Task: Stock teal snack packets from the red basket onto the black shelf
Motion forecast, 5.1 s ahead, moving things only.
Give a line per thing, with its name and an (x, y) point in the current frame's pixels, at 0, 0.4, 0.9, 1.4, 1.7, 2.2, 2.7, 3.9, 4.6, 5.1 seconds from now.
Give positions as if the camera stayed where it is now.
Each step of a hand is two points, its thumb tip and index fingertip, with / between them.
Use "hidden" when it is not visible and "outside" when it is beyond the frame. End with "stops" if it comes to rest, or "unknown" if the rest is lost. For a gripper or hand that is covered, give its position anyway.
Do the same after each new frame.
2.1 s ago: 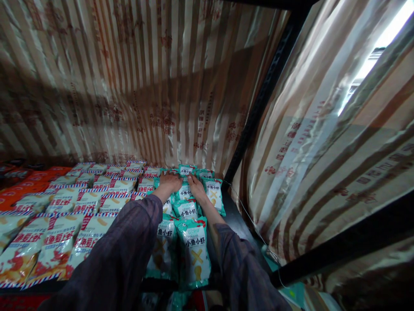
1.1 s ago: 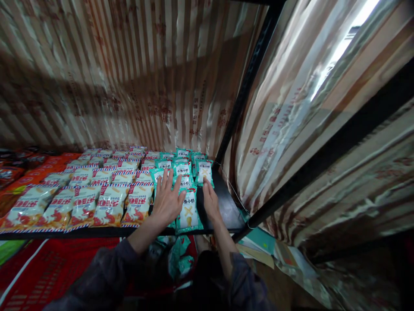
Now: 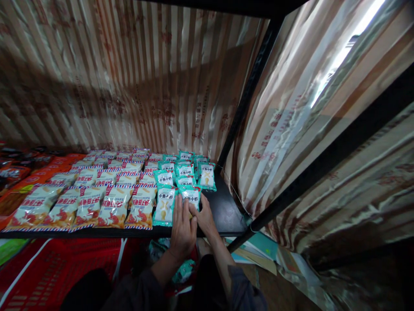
left hand: (192, 218)/(186, 199) (195, 207)/(184, 191) (195, 204)/(185, 189) (192, 201)/(183, 187) (191, 201)/(183, 187) (190, 200)/(181, 187) (189, 200)/(181, 186) (189, 200)/(183, 186) (192, 199)/(182, 185) (193, 197)/(183, 182)
right hand: (191, 204)/(196, 192) (202, 192)/(196, 187) (207, 185)/(197, 181) (205, 181)/(193, 179) (203, 181)/(191, 179) (201, 181)/(190, 179) (201, 181)/(191, 180) (204, 169)/(190, 171) (206, 179)/(196, 178) (208, 180)/(195, 179)

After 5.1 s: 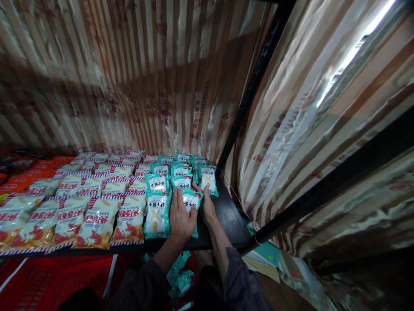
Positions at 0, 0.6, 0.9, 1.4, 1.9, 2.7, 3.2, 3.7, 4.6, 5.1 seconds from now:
teal snack packet: (189, 213) (188, 214) (187, 214) (186, 216) (186, 215) (183, 211) (184, 213) (181, 215) stops
teal snack packet: (208, 180) (208, 180) (208, 180) (208, 180) (208, 180) (208, 180) (208, 180) (208, 180) (203, 177) (201, 175)
left hand: (190, 205)/(180, 189) (189, 206)/(178, 189) (189, 207)/(181, 191) (190, 211)/(187, 196) (190, 213)/(186, 198) (184, 222)/(184, 204) (186, 224)/(186, 206) (225, 201)/(222, 182) (206, 186)/(202, 181) (205, 185)/(201, 181)
right hand: (207, 186)/(193, 184) (204, 182)/(192, 181) (200, 188)/(192, 184) (197, 190)/(191, 185) (197, 191)/(191, 185) (190, 203)/(188, 196) (203, 201)/(201, 192) (218, 181)/(219, 176) (209, 173)/(209, 171) (204, 171)/(206, 168)

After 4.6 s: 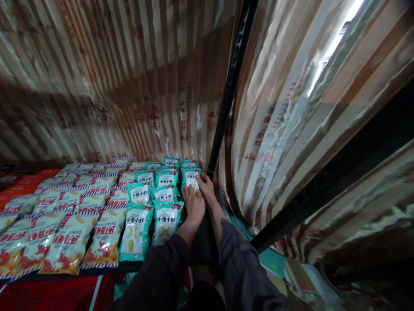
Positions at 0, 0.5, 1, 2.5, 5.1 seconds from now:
right hand: (198, 176)/(200, 174) (193, 175)/(197, 171) (191, 176)/(194, 172) (192, 180)/(195, 175) (148, 298)/(147, 281)

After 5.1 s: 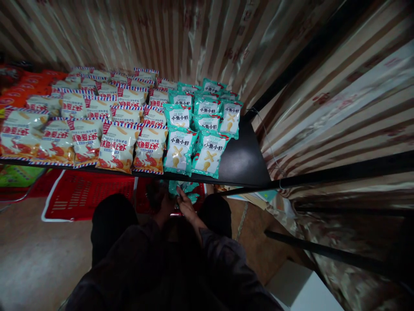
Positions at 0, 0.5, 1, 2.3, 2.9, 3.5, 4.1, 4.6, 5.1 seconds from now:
teal snack packet: (176, 190) (178, 205) (184, 222) (185, 198) (182, 195) (192, 197) (190, 201) (198, 198) (180, 205)
left hand: (179, 197)/(175, 191) (171, 214)/(174, 205) (177, 240)/(181, 214) (176, 174)/(171, 171) (165, 166)/(165, 165) (176, 166)/(171, 149) (179, 165)/(176, 160) (161, 166)/(175, 168) (170, 176)/(165, 178)
right hand: (178, 197)/(175, 188) (191, 196)/(190, 194) (204, 204)/(201, 199) (202, 221)/(199, 203) (189, 227)/(196, 206) (198, 227)/(208, 218) (198, 232)/(200, 230) (204, 229)/(194, 229) (177, 237)/(174, 231)

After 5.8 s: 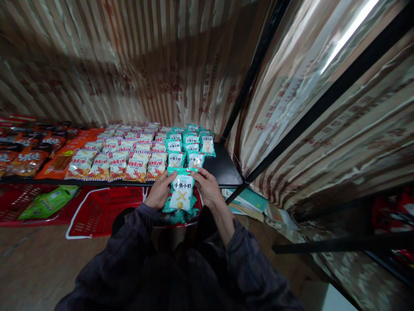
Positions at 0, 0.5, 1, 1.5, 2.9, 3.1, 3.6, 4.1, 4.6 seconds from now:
teal snack packet: (181, 192) (187, 185) (183, 180) (178, 173) (195, 173) (201, 173) (220, 166) (222, 153) (213, 150)
left hand: (180, 173)/(179, 171) (185, 186)/(183, 175) (183, 181)/(181, 175) (178, 173)/(178, 172) (191, 175)/(186, 169) (198, 175)/(192, 169) (219, 171)/(212, 165) (223, 174)/(216, 159) (217, 167)/(211, 156)
right hand: (191, 172)/(192, 171) (197, 165)/(199, 166) (198, 163)/(198, 165) (190, 184)/(193, 182) (207, 186)/(208, 184) (213, 185)/(213, 181) (228, 175)/(226, 173) (229, 161)/(227, 160) (220, 157)/(218, 156)

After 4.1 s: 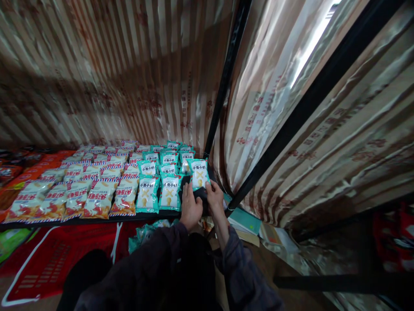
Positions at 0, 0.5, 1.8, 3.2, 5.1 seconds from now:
teal snack packet: (199, 174) (191, 170) (189, 169) stops
left hand: (200, 200)/(193, 182) (196, 191)/(189, 177) (195, 189)/(189, 178) (180, 202)/(179, 187) unknown
right hand: (207, 183)/(206, 180) (198, 178)/(197, 176) (196, 170)/(196, 167) (197, 186)/(194, 181) (146, 245)/(146, 243)

